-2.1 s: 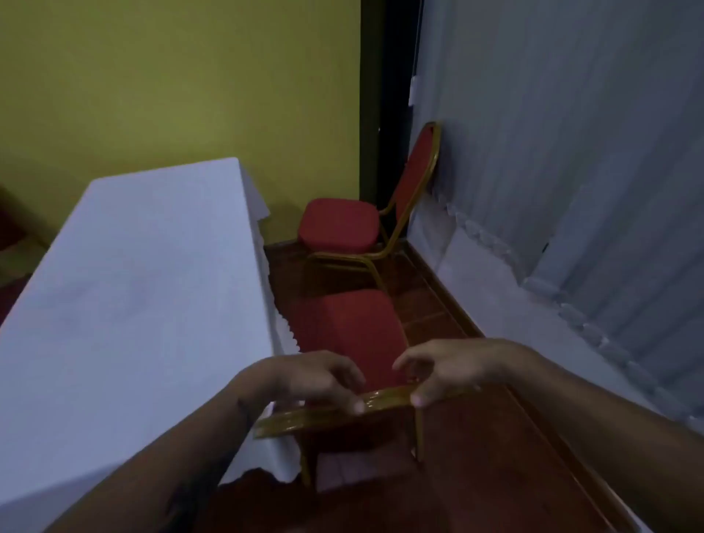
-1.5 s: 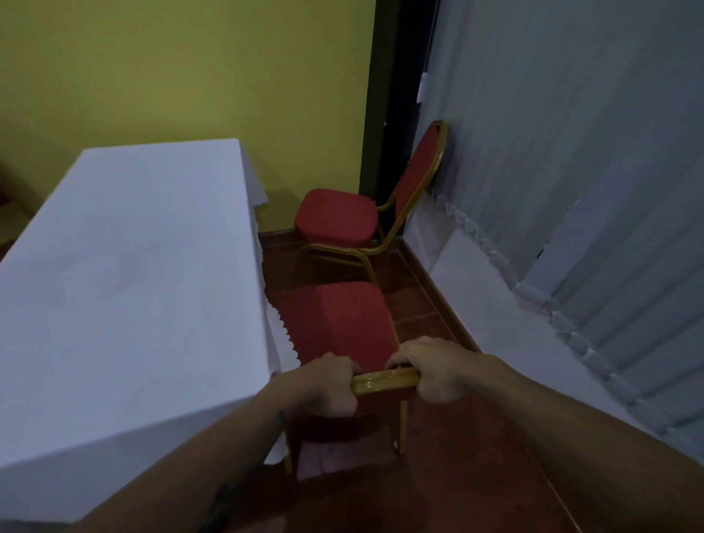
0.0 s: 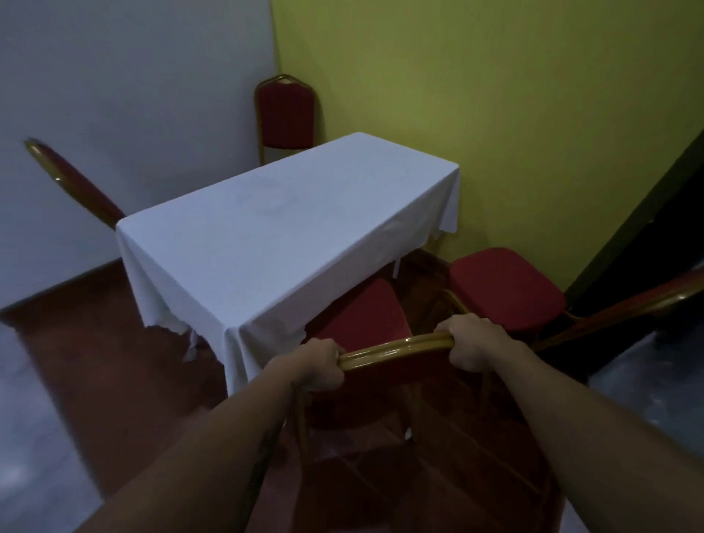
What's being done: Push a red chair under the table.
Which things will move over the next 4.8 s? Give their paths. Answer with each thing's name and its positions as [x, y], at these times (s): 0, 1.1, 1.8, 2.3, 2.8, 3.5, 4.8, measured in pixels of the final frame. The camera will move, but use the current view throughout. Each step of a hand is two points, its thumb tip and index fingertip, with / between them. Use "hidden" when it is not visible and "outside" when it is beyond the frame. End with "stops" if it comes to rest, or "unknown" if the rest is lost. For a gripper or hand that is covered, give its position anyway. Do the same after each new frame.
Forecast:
red chair with gold frame: [374, 357] [394, 320] [385, 306] [375, 299] [379, 288] [359, 297] [359, 297]
red chair with gold frame: [528, 299] [528, 299] [528, 299] [528, 299] [528, 299] [579, 308] [512, 283]
left hand: [334, 376]/[350, 370] [393, 329]/[389, 316] [379, 310]/[374, 301] [366, 299]/[371, 295] [381, 279]/[375, 275] [613, 260]/[605, 269] [562, 266]/[564, 263]
right hand: [459, 353]/[432, 350] [446, 280]/[448, 255] [431, 261]/[433, 245] [417, 255]/[421, 238] [422, 249]/[412, 232] [690, 257]/[676, 244] [610, 251]/[598, 243]

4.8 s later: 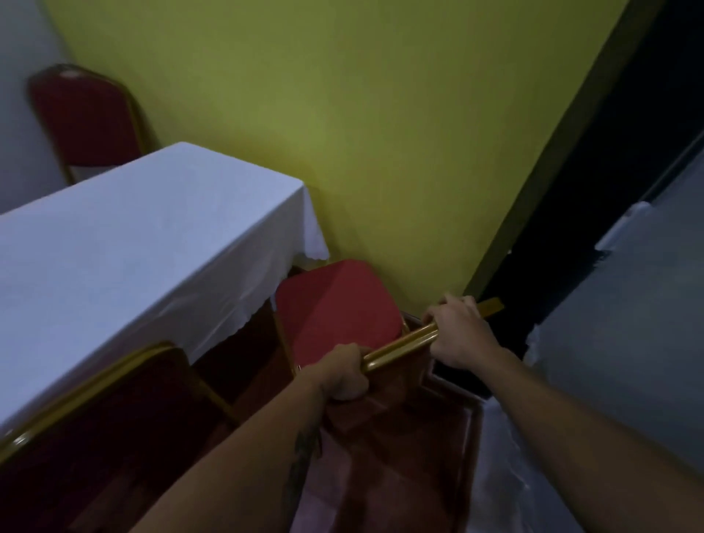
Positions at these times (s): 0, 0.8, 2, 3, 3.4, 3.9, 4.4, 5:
red chair with gold frame: [110, 451] [110, 451] [110, 451] [110, 451] [110, 451] [110, 451] outside [40, 461]
red chair with gold frame: [368, 341] [299, 343] [308, 326] [283, 297] [277, 280] [272, 276] [250, 292] [271, 264]
left hand: [366, 382]/[380, 363] [312, 389]/[318, 360] [315, 364]/[314, 354] [262, 309]/[268, 303] [248, 297]/[250, 288] [239, 291]/[242, 287] [140, 330]/[142, 323] outside/[12, 484]
right hand: [435, 342]/[424, 325] [366, 319]/[348, 310] [377, 283]/[378, 271] [314, 241]/[318, 235] [300, 233]/[302, 224] [274, 250]/[273, 227] [221, 291]/[226, 265] [128, 373]/[125, 359]

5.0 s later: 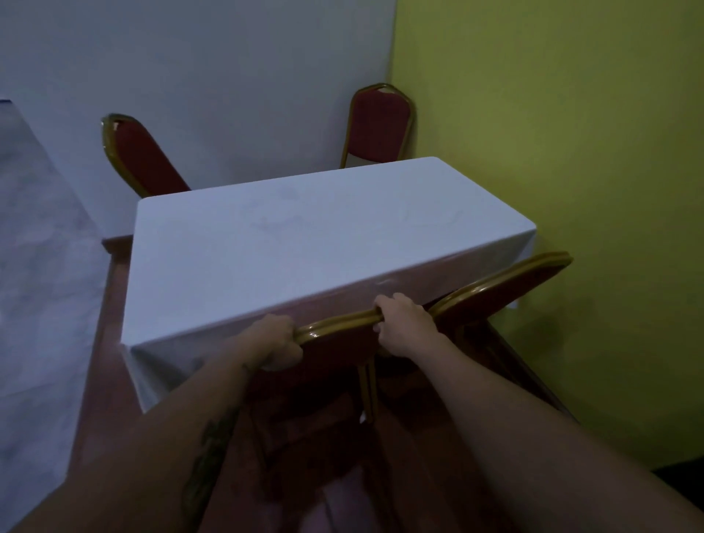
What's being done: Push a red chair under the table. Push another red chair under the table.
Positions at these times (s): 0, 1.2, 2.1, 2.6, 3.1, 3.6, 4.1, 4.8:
red chair with gold frame: [330, 352] hidden hidden hidden hidden [287, 334] stops
red chair with gold frame: [145, 163] [145, 163] [145, 163] [152, 149] [161, 150] [164, 149] [160, 151] [145, 148]
left hand: [289, 351]/[292, 352] outside/[23, 211] [47, 112]/[69, 114] [105, 124]/[128, 122] [121, 119]/[133, 131] [124, 119]/[130, 130] [118, 119]/[127, 133] [119, 112]/[122, 123]
right hand: [376, 325]/[377, 313] [103, 195]/[101, 190] [97, 135]/[113, 134] [94, 140]/[109, 143] [113, 132]/[126, 137] [115, 128]/[121, 131] [111, 130]/[112, 127] [95, 121]/[99, 123]

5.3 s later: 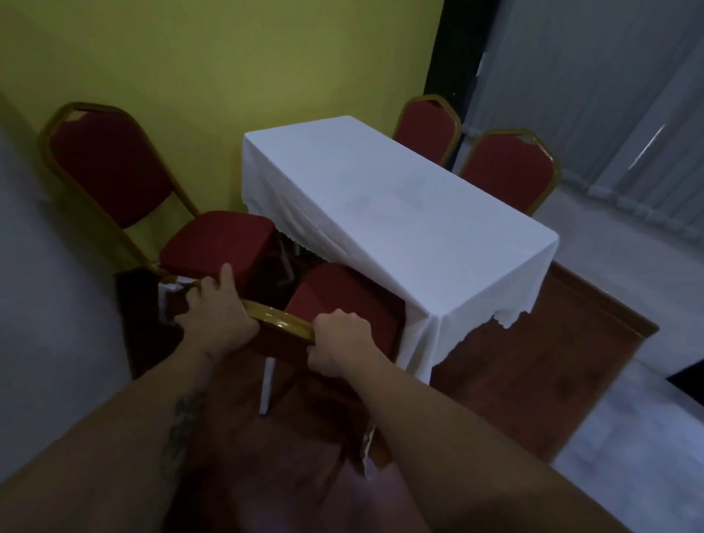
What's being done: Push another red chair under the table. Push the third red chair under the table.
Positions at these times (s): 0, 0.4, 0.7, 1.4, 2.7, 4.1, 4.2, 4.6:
red chair with gold frame: [308, 327] [305, 310] [303, 306] [291, 279] [273, 257] [266, 221] stops
left hand: [257, 313]/[226, 270] [272, 275]/[253, 287] [266, 278]/[222, 281] [236, 242]/[224, 247] [241, 229]/[236, 232] [197, 170]/[205, 176] [171, 159]/[179, 165] [68, 131]/[79, 132]
right hand: [307, 346]/[318, 330] [296, 333]/[311, 324] [295, 326]/[306, 316] [266, 305]/[273, 296] [275, 289]/[280, 286] [248, 193]/[257, 189] [235, 185]/[242, 181] [155, 164]/[162, 163]

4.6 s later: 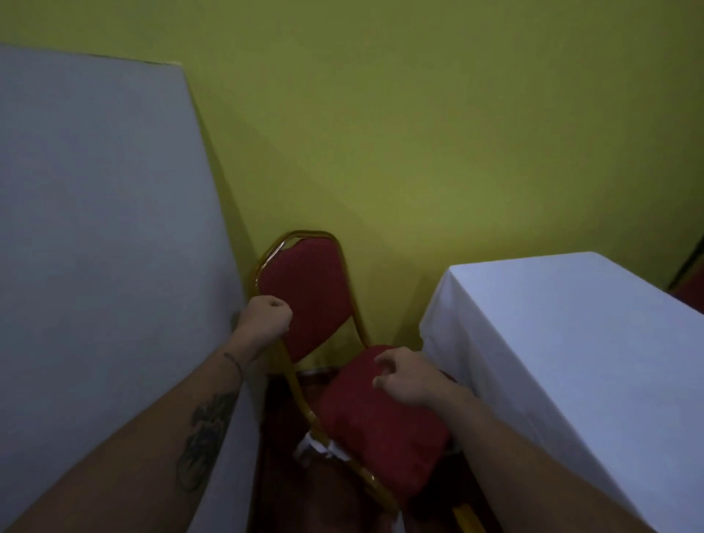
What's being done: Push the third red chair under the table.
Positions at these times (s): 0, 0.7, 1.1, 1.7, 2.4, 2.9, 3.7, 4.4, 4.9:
red chair with gold frame: [468, 519] [468, 519] [468, 519] [468, 519] [468, 519] [468, 519] [468, 519] outside outside
red chair with gold frame: [347, 374] [328, 330] [333, 336] [354, 347] [403, 371] [427, 381] [450, 390] [451, 388] [436, 387]
left hand: [281, 316]/[292, 319] [272, 253]/[265, 262] [268, 257]/[262, 263] [294, 278]/[294, 280] [356, 312]/[354, 319] [397, 343]/[394, 344] [422, 348]/[426, 317] [439, 396]/[449, 392] [409, 382]/[416, 382]
right hand: [371, 382]/[374, 362] [263, 298]/[284, 277] [245, 292]/[287, 275] [274, 311]/[309, 285] [341, 371]/[364, 330] [399, 404]/[408, 361] [446, 432]/[451, 418] [455, 483]/[461, 478] [452, 470]/[461, 465]

